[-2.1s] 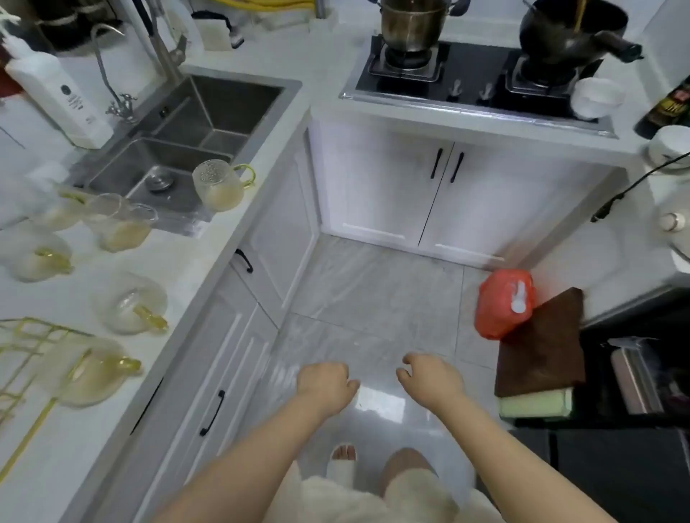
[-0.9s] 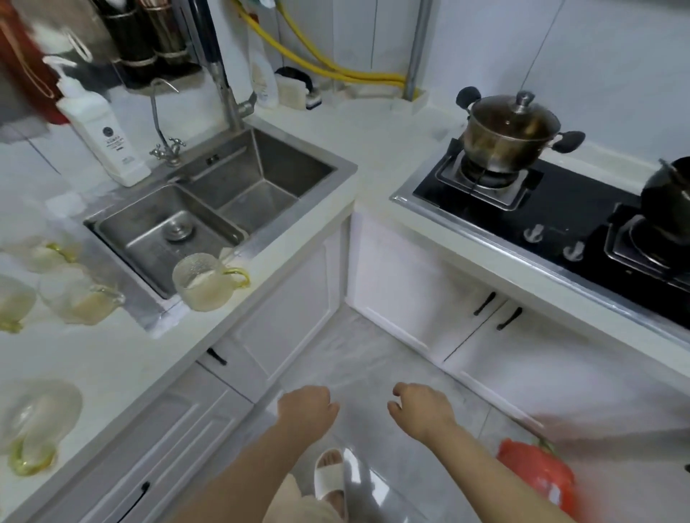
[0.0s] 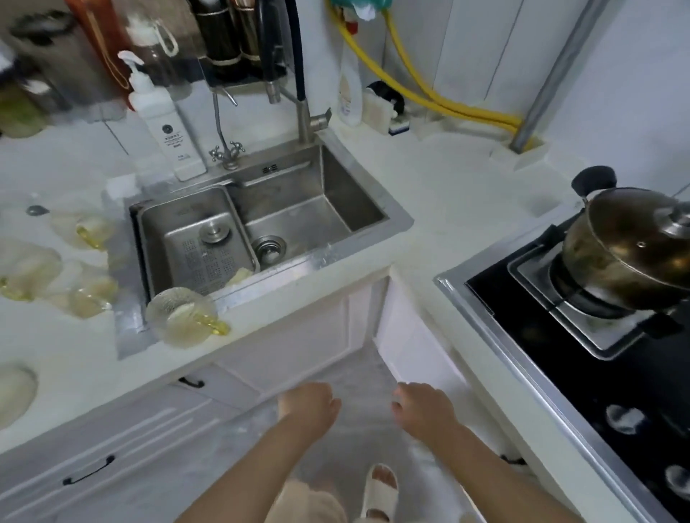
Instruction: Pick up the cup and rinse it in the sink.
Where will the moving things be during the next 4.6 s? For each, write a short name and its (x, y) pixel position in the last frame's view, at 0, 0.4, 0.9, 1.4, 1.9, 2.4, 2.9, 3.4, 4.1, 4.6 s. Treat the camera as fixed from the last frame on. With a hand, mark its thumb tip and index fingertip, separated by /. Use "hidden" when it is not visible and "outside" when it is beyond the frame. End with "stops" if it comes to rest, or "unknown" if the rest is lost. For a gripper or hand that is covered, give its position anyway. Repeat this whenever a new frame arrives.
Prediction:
textured glass cup with yellow handle: (180, 317) (180, 317) (180, 317) (180, 317) (185, 313) (190, 324) (204, 255) (278, 208) (291, 208) (293, 223)
left hand: (336, 393)/(324, 394) (329, 368)/(319, 377) (324, 278)/(320, 284) (260, 252)/(259, 256) (175, 283)/(155, 269) (188, 330)/(156, 282) (204, 250)/(173, 219) (279, 200)/(259, 176) (288, 175)/(272, 177) (291, 173)/(278, 195)
right hand: (396, 395)/(401, 396) (377, 364)/(383, 368) (334, 280)/(337, 279) (276, 261)/(272, 255) (218, 292)/(206, 280) (197, 310)/(177, 290) (212, 245)/(201, 227) (295, 199)/(290, 191) (312, 187)/(305, 185) (299, 187)/(299, 189)

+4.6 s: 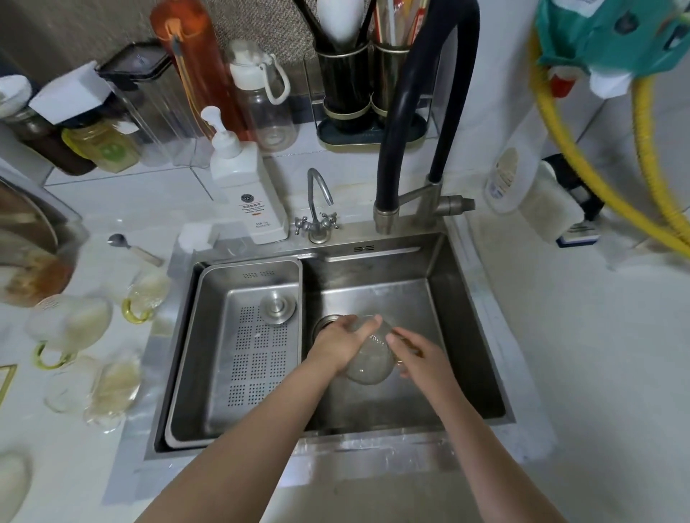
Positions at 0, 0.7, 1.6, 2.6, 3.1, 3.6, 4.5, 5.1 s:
textured glass cup with yellow handle: (369, 353) (383, 303) (394, 265) (373, 273) (381, 272) (389, 283) (377, 283) (382, 288)
left hand: (382, 313)/(359, 314) (407, 311)/(374, 276) (423, 282)/(383, 228) (394, 288)/(359, 242) (390, 299)/(362, 238) (396, 307)/(373, 250) (371, 301)/(356, 255) (379, 289)/(366, 255)
right hand: (387, 335)/(389, 324) (419, 290)/(413, 282) (476, 208)/(471, 213) (412, 253)/(409, 238) (389, 284)/(392, 244) (392, 301)/(401, 264) (372, 297)/(382, 255) (375, 289)/(388, 263)

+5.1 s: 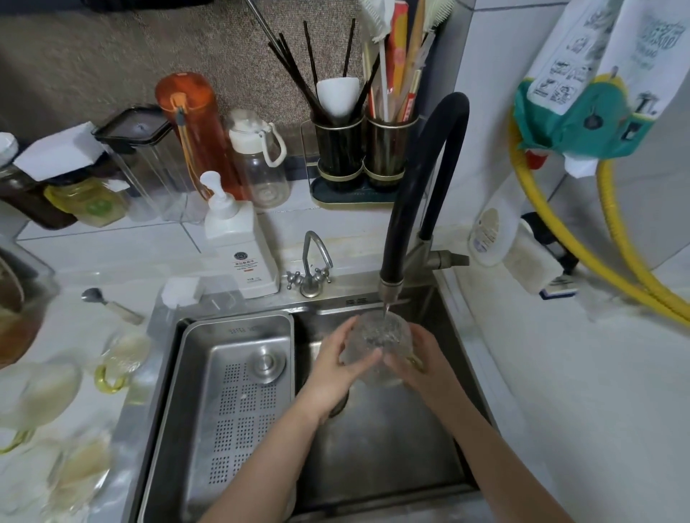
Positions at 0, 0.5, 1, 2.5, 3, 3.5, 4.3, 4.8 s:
textured glass cup with yellow handle: (378, 346) (369, 370) (358, 378) (394, 338) (377, 352) (369, 338) (375, 329) (385, 350)
left hand: (380, 353)/(365, 317) (367, 355)/(356, 334) (361, 348)/(347, 336) (384, 344)/(379, 313) (360, 338)/(362, 318) (356, 326)/(356, 307) (360, 320)/(359, 301) (373, 325)/(366, 311)
right hand: (377, 354)/(387, 324) (382, 351)/(379, 366) (377, 351)/(367, 378) (396, 356)/(405, 315) (374, 371)/(384, 334) (373, 353)/(382, 317) (379, 338)/(387, 304) (398, 345)/(395, 329)

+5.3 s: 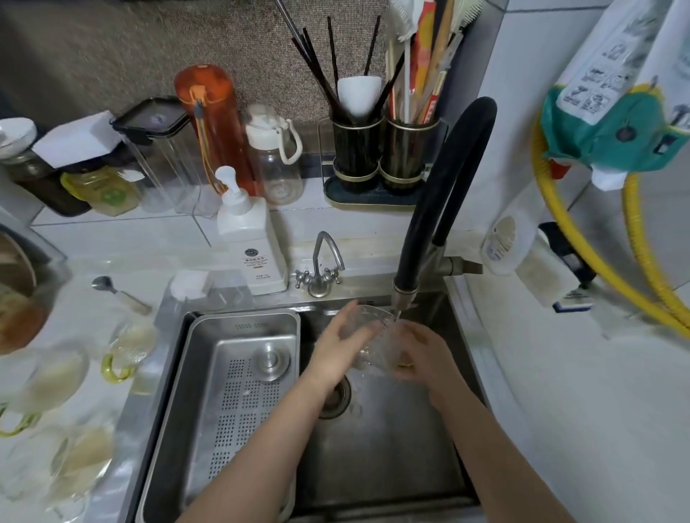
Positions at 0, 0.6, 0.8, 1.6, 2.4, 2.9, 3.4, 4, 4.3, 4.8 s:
textured glass cup with yellow handle: (373, 339) (389, 328) (393, 327) (380, 341) (379, 338) (406, 331) (415, 312) (403, 318) (398, 333) (370, 391)
left hand: (380, 322)/(359, 297) (390, 308)/(376, 291) (403, 324)/(372, 286) (375, 313)/(381, 305) (377, 369)/(357, 325) (381, 338)/(371, 316) (384, 318)/(381, 301) (372, 326)/(369, 309) (366, 337)/(368, 319) (355, 415)/(343, 355)
right hand: (387, 321)/(390, 319) (392, 332)/(405, 314) (411, 325)/(411, 326) (384, 333)/(383, 312) (388, 314)/(381, 308) (425, 300)/(414, 288) (450, 281)/(455, 267) (441, 291)/(453, 266) (419, 335)/(413, 316) (403, 391)/(400, 370)

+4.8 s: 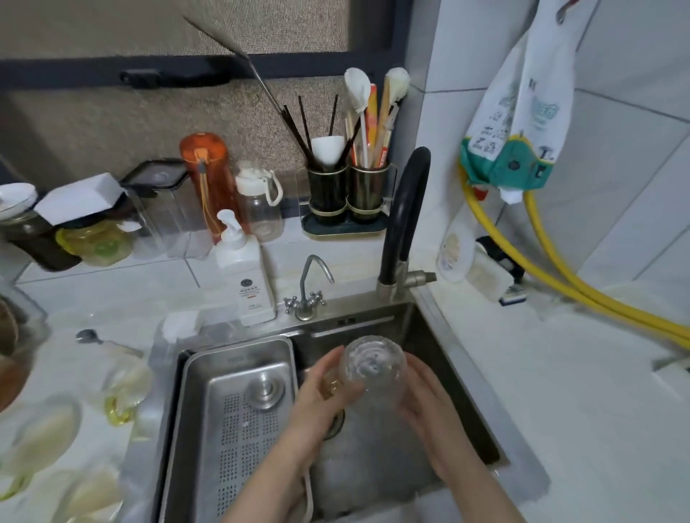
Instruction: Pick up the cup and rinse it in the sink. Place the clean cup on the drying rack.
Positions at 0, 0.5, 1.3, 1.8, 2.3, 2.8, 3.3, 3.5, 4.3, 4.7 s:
textured glass cup with yellow handle: (372, 370) (374, 403) (362, 437) outside outside outside outside outside outside outside
left hand: (365, 386)/(345, 347) (371, 429)/(340, 370) (359, 450)/(329, 419) outside unknown
right hand: (398, 365)/(392, 351) (392, 401)/(394, 387) (377, 442)/(376, 416) outside unknown

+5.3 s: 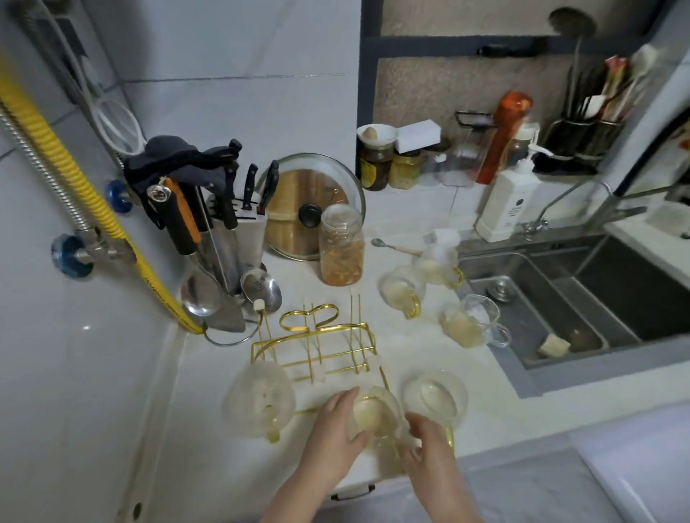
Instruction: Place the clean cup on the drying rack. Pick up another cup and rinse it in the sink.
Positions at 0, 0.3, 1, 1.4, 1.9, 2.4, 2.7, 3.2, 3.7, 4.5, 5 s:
textured glass cup with yellow handle: (374, 414) (372, 416) (478, 350) (637, 330) (680, 300) (642, 275) (626, 265) (639, 273) (636, 262) (644, 236) (644, 228)
left hand: (370, 425)/(356, 382) (379, 441)/(356, 391) (520, 381)/(472, 324) outside/(656, 304) outside/(682, 266) (687, 270)/(663, 239) (659, 249)/(611, 237) (676, 249)/(633, 250) (684, 234)/(609, 242) outside/(652, 210) outside/(653, 203)
right hand: (399, 448)/(399, 419) (395, 447)/(399, 434) (523, 389)/(528, 361) outside outside (686, 271)/(680, 261) (659, 273)/(658, 249) (667, 256)/(667, 245) (678, 268)/(672, 244) (641, 213)/(643, 214) (637, 215)/(627, 216)

